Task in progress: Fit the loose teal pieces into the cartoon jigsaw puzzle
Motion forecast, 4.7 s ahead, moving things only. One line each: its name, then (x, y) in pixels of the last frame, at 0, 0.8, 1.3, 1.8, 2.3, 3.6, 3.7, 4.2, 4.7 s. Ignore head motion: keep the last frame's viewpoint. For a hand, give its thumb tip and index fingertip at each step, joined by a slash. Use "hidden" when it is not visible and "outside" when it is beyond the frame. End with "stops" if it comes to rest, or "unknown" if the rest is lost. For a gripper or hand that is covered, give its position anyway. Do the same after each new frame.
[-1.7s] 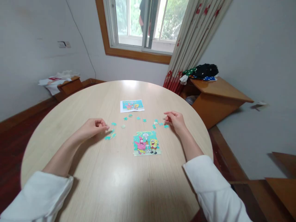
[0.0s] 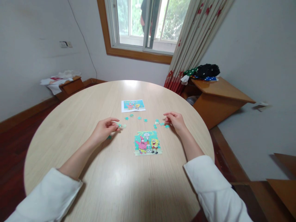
pale teal jigsaw piece: (120, 126) (122, 126) (127, 129) (130, 131) (131, 132) (134, 133) stops
left hand: (121, 125)/(119, 122) (124, 127)/(123, 124) (129, 129)/(125, 128) (133, 132)/(129, 132) (133, 133)/(130, 132) (132, 133)/(133, 133) stops
right hand: (167, 117)/(164, 116) (165, 116)/(164, 116) (149, 138)/(136, 129) (145, 142)/(132, 133) (146, 142)/(132, 133) (146, 139)/(138, 136) stops

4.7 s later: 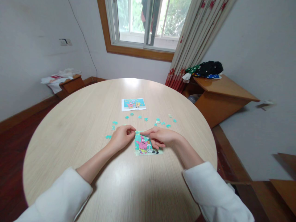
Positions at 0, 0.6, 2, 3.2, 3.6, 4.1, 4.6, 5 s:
pale teal jigsaw piece: (137, 133) (138, 133) hidden (130, 131) stops
partly assembled cartoon jigsaw puzzle: (148, 142) (148, 142) (148, 142) (141, 143) stops
left hand: (134, 133)/(135, 133) (134, 133)/(135, 134) (144, 150)/(145, 137) (148, 154)/(148, 145) (136, 140)/(137, 144) (131, 156)/(132, 129) (133, 155)/(132, 132) (133, 152)/(132, 132)
right hand: (147, 139)/(138, 136) (148, 139)/(138, 135) (164, 114)/(158, 110) (163, 115)/(157, 113) (162, 115)/(157, 113) (151, 137)/(148, 128) (151, 159)/(145, 136) (149, 155)/(145, 135)

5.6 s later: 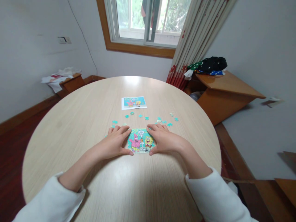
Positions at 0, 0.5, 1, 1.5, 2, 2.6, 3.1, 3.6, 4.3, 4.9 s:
left hand: (134, 152)/(133, 132) (133, 150)/(132, 133) (118, 121)/(115, 129) (113, 118)/(110, 125) (110, 117)/(108, 121) stops
right hand: (150, 155)/(145, 134) (151, 137)/(147, 121) (153, 143)/(148, 118) (159, 119)/(157, 112) (158, 123)/(155, 122) (157, 127)/(154, 124) (157, 127)/(154, 124) (157, 127)/(154, 124) (158, 129)/(153, 130) (162, 144)/(153, 147)

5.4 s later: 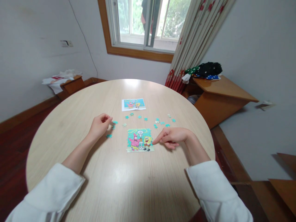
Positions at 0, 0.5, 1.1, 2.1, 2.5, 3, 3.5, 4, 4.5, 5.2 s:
right hand: (160, 144)/(152, 146) (163, 142)/(155, 146) (163, 141)/(155, 145) (162, 140)/(155, 144) (161, 138)/(153, 140) (162, 140)/(154, 143) (163, 138)/(155, 142) (161, 132)/(154, 133) (160, 131)/(153, 131) (159, 127)/(154, 124)

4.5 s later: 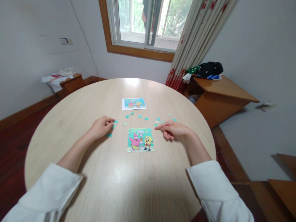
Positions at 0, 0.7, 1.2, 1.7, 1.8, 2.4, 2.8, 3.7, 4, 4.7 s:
left hand: (113, 123)/(115, 122) (113, 123)/(115, 122) (112, 119)/(116, 119) (129, 119)/(133, 116) (131, 119)/(134, 117) (129, 119)/(132, 117) (129, 119)/(131, 119) (129, 119)/(131, 118) (128, 118)/(130, 119) (129, 119)/(127, 119)
right hand: (160, 130)/(154, 131) (160, 127)/(154, 124) (161, 120)/(156, 117) (159, 122)/(154, 118) (159, 122)/(154, 118) (159, 124)/(153, 119) stops

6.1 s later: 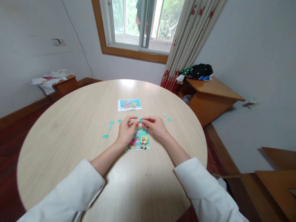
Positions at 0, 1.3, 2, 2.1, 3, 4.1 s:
teal jigsaw piece: (140, 121) (150, 141) stops
left hand: (139, 121)/(138, 119) (137, 147)/(144, 144) (137, 148)/(144, 144) (137, 149)/(144, 144) (145, 153)/(149, 144) (144, 151)/(148, 142)
right hand: (141, 121)/(141, 121) (151, 142)/(151, 140) (151, 142)/(152, 140) (151, 142)/(152, 140) (151, 142)/(153, 138) (153, 142)/(155, 140)

